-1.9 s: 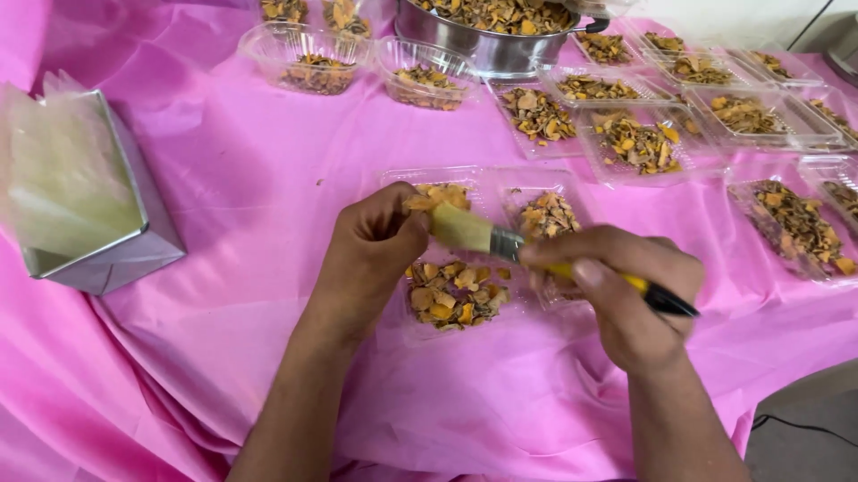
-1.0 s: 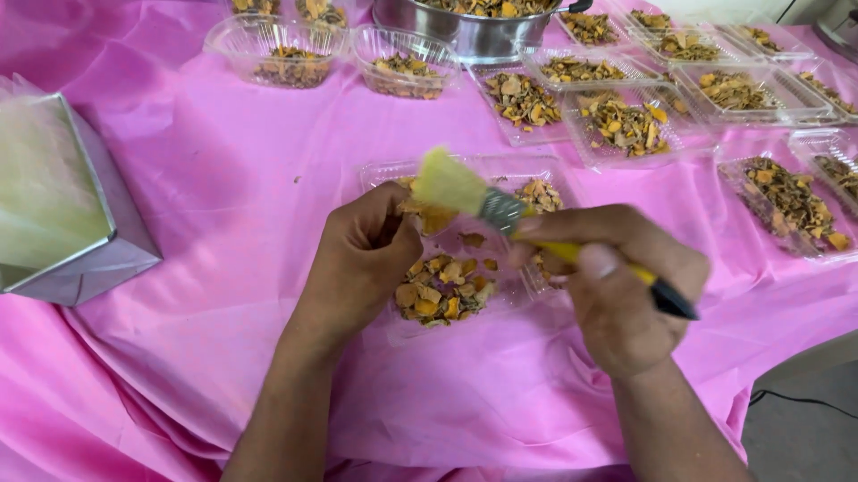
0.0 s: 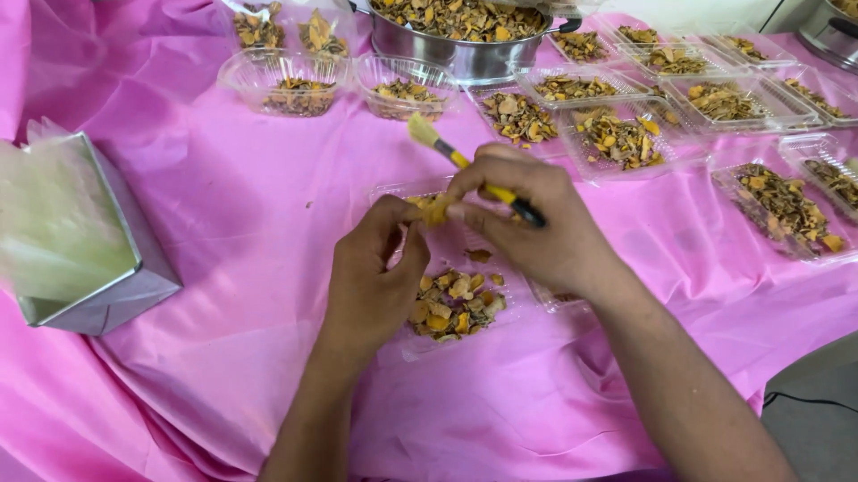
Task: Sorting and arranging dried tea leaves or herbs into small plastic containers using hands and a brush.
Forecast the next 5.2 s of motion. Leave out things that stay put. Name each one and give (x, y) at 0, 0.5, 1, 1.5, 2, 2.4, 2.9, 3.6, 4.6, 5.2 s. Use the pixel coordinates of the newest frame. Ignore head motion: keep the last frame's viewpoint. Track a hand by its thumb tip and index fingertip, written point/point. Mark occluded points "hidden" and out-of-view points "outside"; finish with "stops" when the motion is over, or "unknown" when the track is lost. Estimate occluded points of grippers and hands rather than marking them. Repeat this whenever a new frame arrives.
yellow-handled paintbrush: (476, 171) (465, 156) (515, 195) (513, 218) (508, 226) (498, 242) (509, 232) (586, 260) (622, 260) (607, 269)
small brown dried herb piece: (477, 254) (477, 254) (474, 255) (449, 226) (456, 233) (458, 244) (460, 236) (460, 242) (455, 240) (441, 225)
left hand: (417, 236)/(426, 240) (406, 238)/(410, 225) (407, 244)/(419, 242) (436, 242)/(459, 257) (446, 254)/(456, 262) (450, 266)/(449, 273) (454, 266)/(454, 273) (456, 274)/(460, 273) (458, 272)/(460, 270) (435, 247)/(441, 246)
right hand: (449, 214)/(447, 201) (453, 172)/(434, 167) (489, 255)/(478, 252) (460, 234)/(465, 243) (461, 248)/(469, 259) (470, 258)/(462, 264) (505, 289)/(485, 281) (647, 255)/(577, 242) (668, 218)/(610, 249) (660, 264)/(588, 265)

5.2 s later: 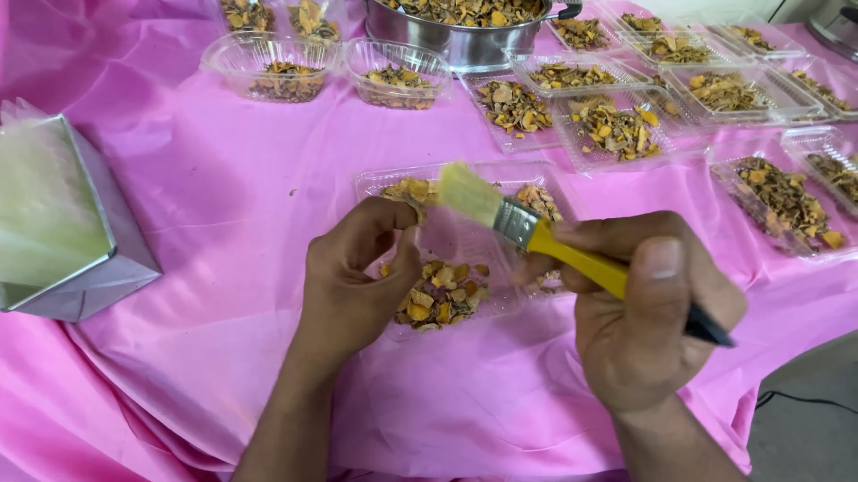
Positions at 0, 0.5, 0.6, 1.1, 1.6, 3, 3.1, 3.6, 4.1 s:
yellow-handled paintbrush: (579, 258) (580, 283) (554, 243) (489, 233) (483, 240) (559, 264) (552, 264) (586, 250) (565, 247)
small brown dried herb piece: (417, 213) (415, 215) (421, 219) (448, 243) (449, 258) (406, 232) (409, 232) (415, 236) (402, 218)
left hand: (412, 236)/(416, 235) (410, 234)/(415, 238) (414, 242)/(418, 248) (440, 264)/(439, 280) (437, 259)/(437, 275) (399, 256)/(402, 264) (393, 259)/(395, 263) (399, 242)/(405, 246) (389, 228)/(392, 227)
right hand: (632, 254)/(561, 254) (629, 260)/(555, 275) (580, 259)/(542, 246) (465, 249)/(461, 235) (459, 253)/(455, 239) (568, 275)/(554, 262) (552, 275)/(535, 256) (607, 267)/(579, 236) (578, 242)/(558, 241)

